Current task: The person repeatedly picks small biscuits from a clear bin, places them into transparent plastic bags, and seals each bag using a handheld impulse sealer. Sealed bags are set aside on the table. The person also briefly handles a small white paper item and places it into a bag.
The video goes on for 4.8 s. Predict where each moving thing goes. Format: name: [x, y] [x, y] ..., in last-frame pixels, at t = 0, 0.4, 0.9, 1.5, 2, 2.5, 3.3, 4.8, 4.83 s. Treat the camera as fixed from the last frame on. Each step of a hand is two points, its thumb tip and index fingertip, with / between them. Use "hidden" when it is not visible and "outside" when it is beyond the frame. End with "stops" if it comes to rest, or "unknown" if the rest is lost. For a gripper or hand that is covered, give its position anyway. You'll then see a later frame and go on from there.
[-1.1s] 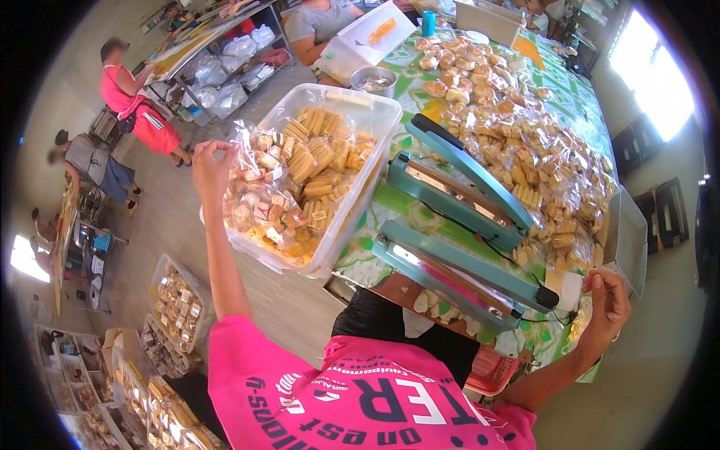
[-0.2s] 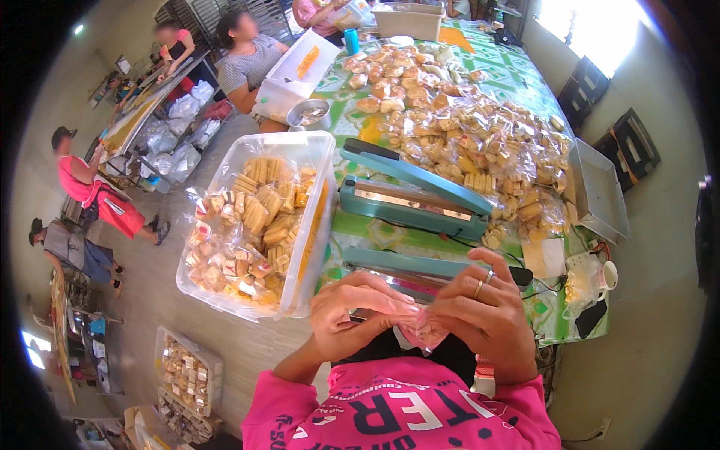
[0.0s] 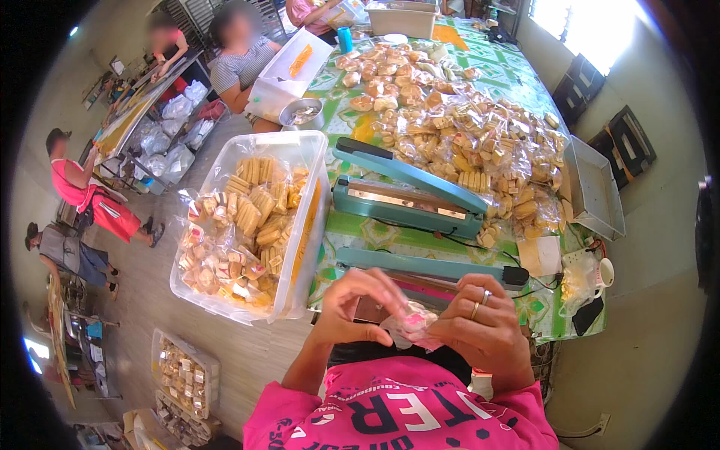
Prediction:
small clear bag of biscuits: [412, 323] [431, 342] [426, 329] [431, 311] [431, 316] [428, 320] [430, 319] [410, 331] [409, 329]
left hand: [398, 345]/[394, 298] [417, 362]/[437, 334] [411, 337]/[430, 332] [414, 311]/[437, 319] [414, 314]/[437, 323] [411, 316]/[436, 324] [415, 315]/[436, 320] [396, 341]/[420, 318] [396, 336]/[420, 313]
right hand: [434, 336]/[437, 331] [446, 324]/[450, 322] [445, 305]/[448, 300] [474, 252]/[468, 257] [475, 263]/[480, 263] [466, 277]/[470, 277] [467, 276]/[472, 277] [419, 324]/[421, 310] [421, 319]/[422, 306]

